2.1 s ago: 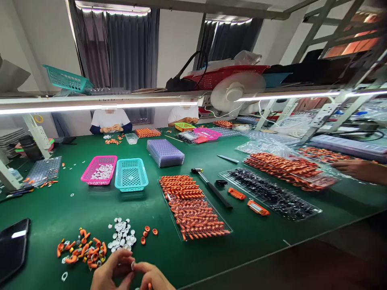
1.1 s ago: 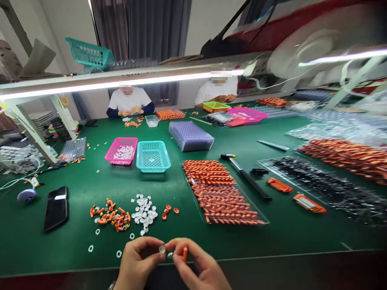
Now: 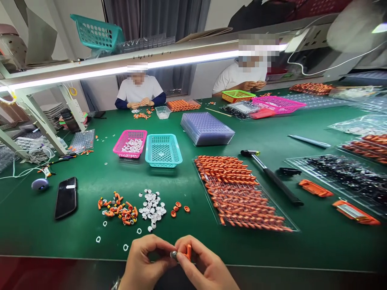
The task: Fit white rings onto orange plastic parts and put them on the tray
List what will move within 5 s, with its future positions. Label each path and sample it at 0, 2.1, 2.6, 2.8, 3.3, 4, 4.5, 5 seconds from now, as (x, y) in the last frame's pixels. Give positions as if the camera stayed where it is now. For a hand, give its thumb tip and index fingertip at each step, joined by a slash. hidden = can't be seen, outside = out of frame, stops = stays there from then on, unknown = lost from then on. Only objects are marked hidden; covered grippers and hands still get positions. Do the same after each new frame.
orange earbud-shaped plastic part: (188, 252) hidden hidden hidden (201, 260) (196, 265) (194, 264) (200, 279)
small orange cap: (173, 213) (173, 213) (176, 228) (178, 235) (183, 259) hidden hidden hidden
small white ring: (173, 255) (182, 263) (184, 263) (184, 263) (186, 262) (183, 264) hidden hidden
left hand: (176, 260)/(177, 255) (171, 255)/(175, 248) (173, 209)/(176, 217) (172, 214)/(179, 218) (188, 268)/(181, 256) (196, 274)/(184, 266) (197, 280)/(187, 274) outside/(191, 287)

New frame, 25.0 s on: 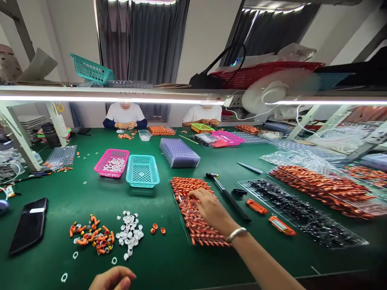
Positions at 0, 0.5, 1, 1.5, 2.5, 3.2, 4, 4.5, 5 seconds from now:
orange earbud-shaped plastic part: hidden hidden hidden (121, 247) (142, 279) (143, 281) (143, 287) (143, 278) (144, 270)
small white ring: hidden hidden hidden hidden (135, 278) (135, 287) (137, 284) hidden hidden
right hand: (194, 198)/(188, 199) (192, 197)/(190, 202) (112, 246)/(106, 253) (125, 249)/(120, 247) (141, 279)/(137, 276) (145, 285)/(135, 281) (143, 287)/(142, 288) unknown

